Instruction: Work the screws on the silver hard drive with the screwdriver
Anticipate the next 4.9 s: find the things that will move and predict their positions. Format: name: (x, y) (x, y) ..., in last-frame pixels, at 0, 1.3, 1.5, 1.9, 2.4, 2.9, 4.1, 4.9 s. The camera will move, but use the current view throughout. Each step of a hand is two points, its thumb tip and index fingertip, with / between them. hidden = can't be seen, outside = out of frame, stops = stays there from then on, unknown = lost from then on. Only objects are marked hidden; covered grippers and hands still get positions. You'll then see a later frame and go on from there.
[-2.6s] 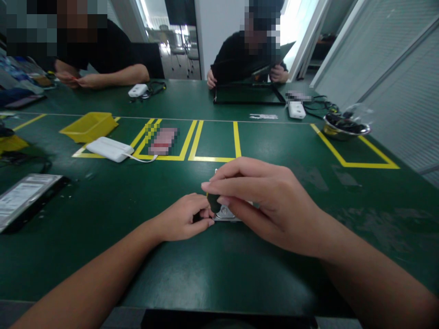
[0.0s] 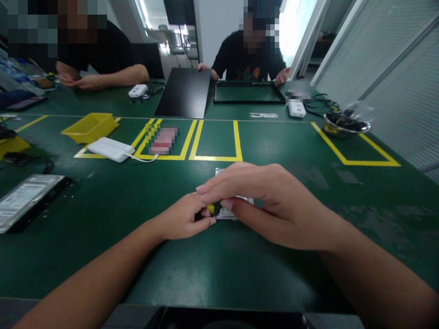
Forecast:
black and yellow screwdriver: (213, 208) (213, 199) (212, 204) (215, 206) (214, 205) (214, 207) (219, 195) (213, 205)
right hand: (234, 200)/(201, 203) (216, 203)/(204, 195) (230, 197)/(198, 196) (233, 200)/(203, 200) (230, 200)/(202, 197) (232, 198)/(200, 200) (209, 205)/(222, 193) (226, 197)/(201, 201)

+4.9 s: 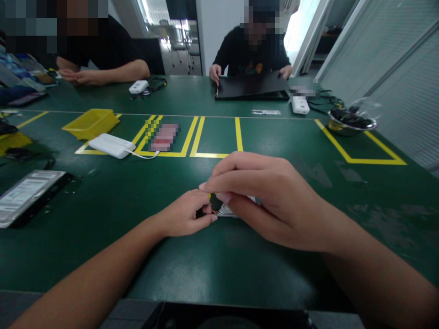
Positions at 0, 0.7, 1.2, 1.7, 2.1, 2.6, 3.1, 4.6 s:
black and yellow screwdriver: (215, 201) (216, 199) (217, 197) (218, 194) (219, 194) (293, 164) (293, 174) (280, 172)
right hand: (229, 193)/(203, 197) (237, 200)/(205, 208) (218, 207)/(214, 199) (207, 205)/(224, 194) (208, 209)/(221, 199) (286, 186)/(292, 157) (295, 184)/(292, 169) (295, 185)/(291, 176)

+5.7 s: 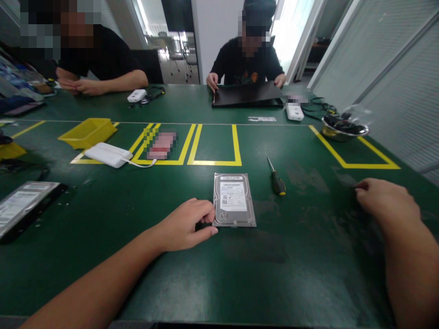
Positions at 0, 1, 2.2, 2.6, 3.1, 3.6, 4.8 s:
right hand: (356, 190)/(356, 189) (362, 194)/(366, 191) (361, 184)/(364, 187) (360, 184)/(363, 188) (361, 185)/(366, 189) (363, 185)/(368, 190) (266, 204)/(271, 213)

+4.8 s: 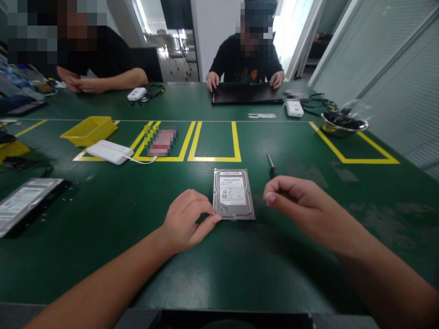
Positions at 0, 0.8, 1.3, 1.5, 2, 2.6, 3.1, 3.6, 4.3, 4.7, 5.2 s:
left hand: (217, 215)/(213, 213) (224, 224)/(235, 220) (217, 200)/(217, 201) (221, 200)/(221, 202) (244, 192)/(243, 193) (222, 187)/(221, 189) (227, 190)/(228, 190) (236, 199)/(238, 201) (259, 216)/(260, 223) stops
right hand: (264, 194)/(269, 204) (231, 220)/(232, 225) (228, 252)/(226, 257) (223, 264)/(221, 263) (222, 265)/(225, 265) (222, 265)/(223, 264) (222, 265)/(225, 263) (222, 269)/(226, 265) (221, 271)/(226, 267) stops

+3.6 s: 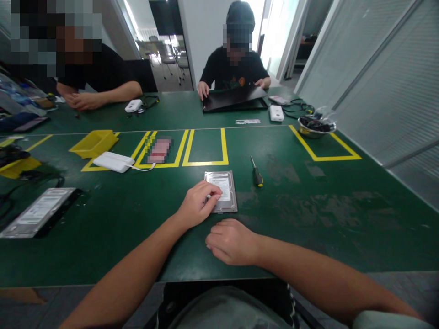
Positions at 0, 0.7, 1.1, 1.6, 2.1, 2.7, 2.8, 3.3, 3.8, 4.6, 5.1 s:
black and yellow screwdriver: (257, 174) (257, 174) (257, 174) (257, 174) (257, 174) (257, 174) (257, 174) (257, 174) (255, 172) (274, 159) (265, 174)
left hand: (218, 195)/(220, 197) (236, 207)/(238, 213) (238, 207)/(239, 212) (239, 207)/(239, 212) (239, 207)/(239, 213) (238, 209)/(241, 212) (237, 209)/(241, 210) (230, 213)/(233, 213) (228, 215)/(232, 215) (227, 214)/(233, 211) (229, 214)/(233, 211)
right hand: (209, 248)/(213, 247) (209, 250)/(213, 248) (210, 250)/(214, 248) (210, 251)/(214, 249) (210, 250)/(214, 249) (210, 250)/(214, 249) (210, 250)/(215, 248) (211, 249)/(220, 248) (256, 178)/(262, 173) (273, 153)/(276, 154) (268, 167)/(263, 161)

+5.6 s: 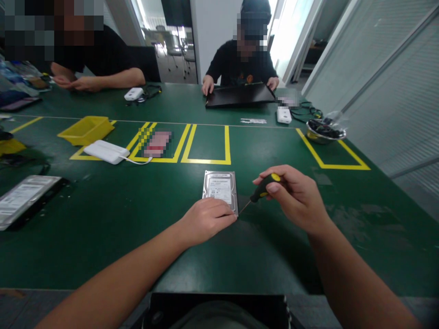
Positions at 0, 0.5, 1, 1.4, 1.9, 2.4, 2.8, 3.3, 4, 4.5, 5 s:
black and yellow screwdriver: (261, 189) (260, 190) (258, 190) (249, 199) (246, 202) (247, 206) (244, 204) (247, 202) (248, 194) (247, 195) (247, 198)
right hand: (265, 184)/(262, 178) (263, 186)/(260, 179) (261, 187)/(257, 179) (255, 199)/(244, 187) (254, 205)/(251, 201) (262, 206)/(244, 211) (251, 203)/(244, 207) (263, 201)/(244, 209) (255, 191)/(244, 190) (256, 195)/(243, 195) (252, 200)/(246, 204)

